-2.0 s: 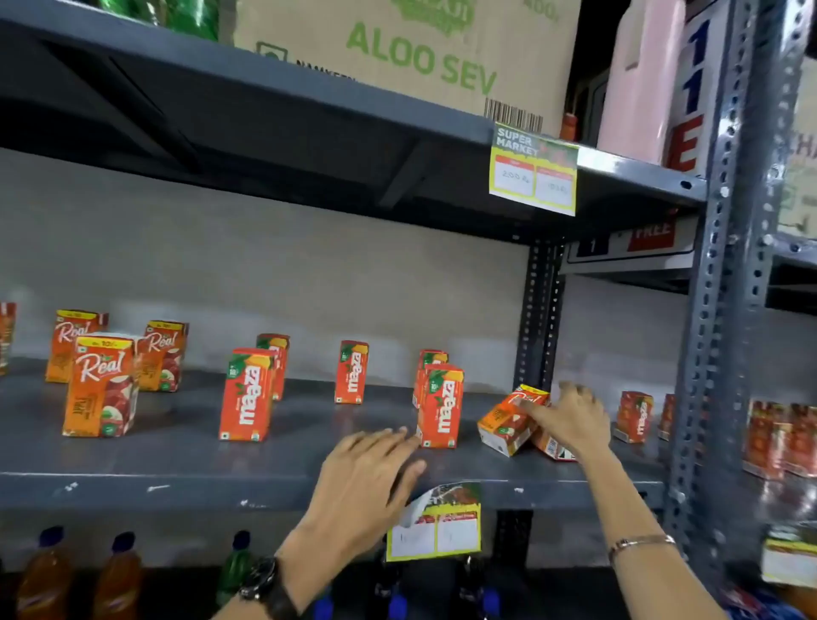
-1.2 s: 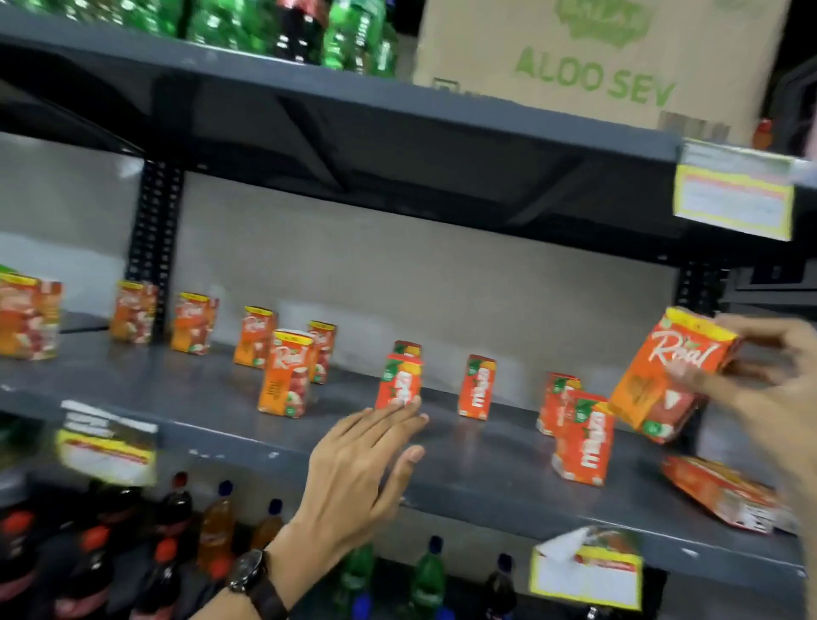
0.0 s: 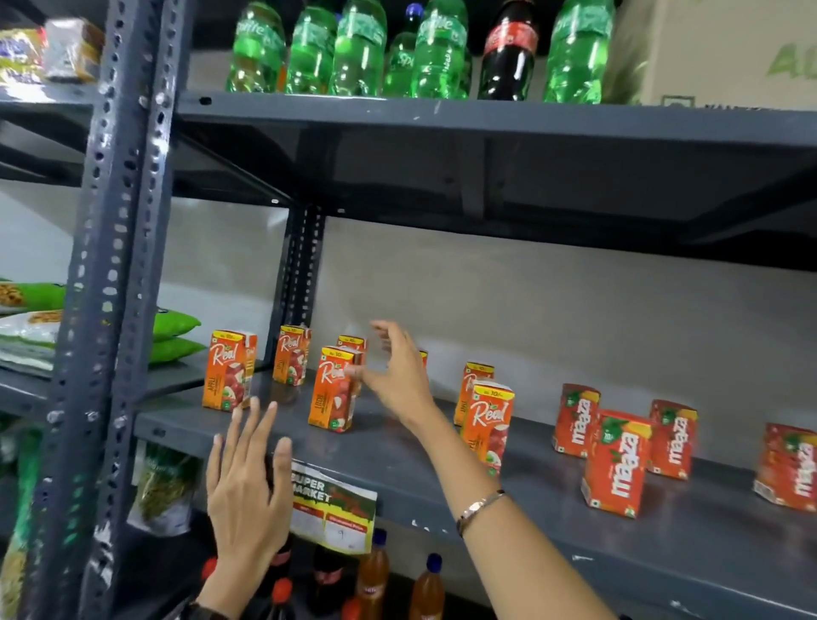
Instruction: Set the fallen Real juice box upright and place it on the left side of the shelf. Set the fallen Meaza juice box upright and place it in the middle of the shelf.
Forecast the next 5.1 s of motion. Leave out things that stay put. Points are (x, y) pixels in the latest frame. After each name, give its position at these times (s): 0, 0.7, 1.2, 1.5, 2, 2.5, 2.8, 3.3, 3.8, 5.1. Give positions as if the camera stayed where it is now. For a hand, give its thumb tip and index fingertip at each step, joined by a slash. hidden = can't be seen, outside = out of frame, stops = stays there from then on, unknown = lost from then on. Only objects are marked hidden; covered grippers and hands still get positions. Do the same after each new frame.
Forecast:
red Maaza juice box: outside outside outside outside outside (736, 474) (731, 483) stops
orange Real juice box: hidden hidden hidden hidden hidden outside outside outside outside (626, 363)
left hand: (285, 438)/(273, 401) outside outside outside outside/(810, 546) (735, 602)/(706, 530) (729, 603)/(702, 530) outside outside (462, 472)/(453, 417)
right hand: (343, 368)/(368, 323) outside outside outside outside (707, 484)/(757, 506) (703, 501)/(766, 511) outside outside (566, 390)/(639, 384)

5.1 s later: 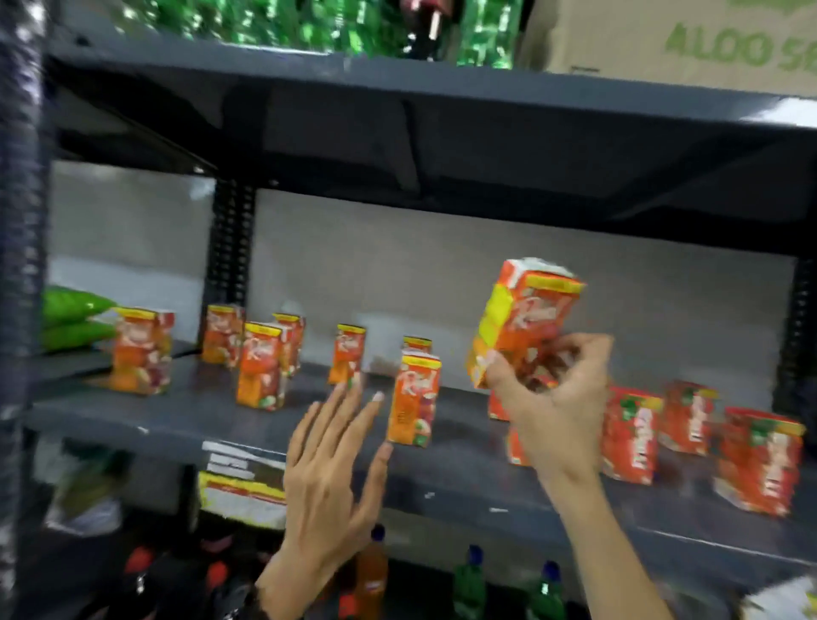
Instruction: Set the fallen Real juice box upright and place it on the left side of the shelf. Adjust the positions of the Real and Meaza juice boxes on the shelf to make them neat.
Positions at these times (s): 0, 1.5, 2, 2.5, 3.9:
orange Real juice box: (526, 322) (329, 381) stops
left hand: (385, 439)/(378, 387) (244, 397)/(258, 356) (247, 400)/(257, 358) (315, 344)/(276, 294) (229, 405)/(244, 345)
right hand: (480, 353)/(545, 344) (319, 415)/(347, 378) (318, 413)/(350, 382) (420, 388)/(439, 360) (318, 407)/(339, 382)

